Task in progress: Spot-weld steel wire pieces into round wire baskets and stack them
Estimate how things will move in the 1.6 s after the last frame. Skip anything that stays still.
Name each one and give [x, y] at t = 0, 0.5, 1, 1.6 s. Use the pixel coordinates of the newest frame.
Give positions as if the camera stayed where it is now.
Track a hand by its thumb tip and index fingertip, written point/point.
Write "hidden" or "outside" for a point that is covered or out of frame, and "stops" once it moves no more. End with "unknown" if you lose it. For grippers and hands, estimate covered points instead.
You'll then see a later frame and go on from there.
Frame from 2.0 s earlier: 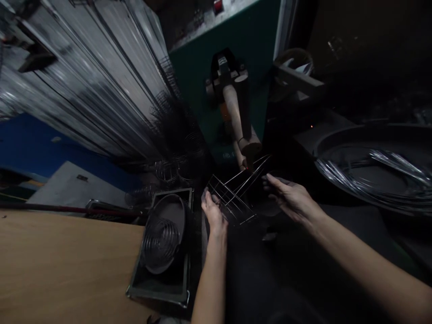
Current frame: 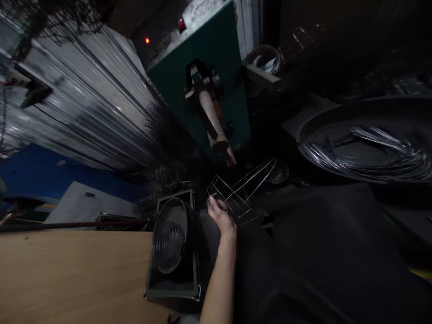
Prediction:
partly welded wire basket frame: [239, 192] [226, 189] [223, 189] [222, 189]
left hand: [210, 195]/[216, 197] [199, 197]/[206, 197] [197, 197]/[204, 197] [196, 196]/[204, 194]

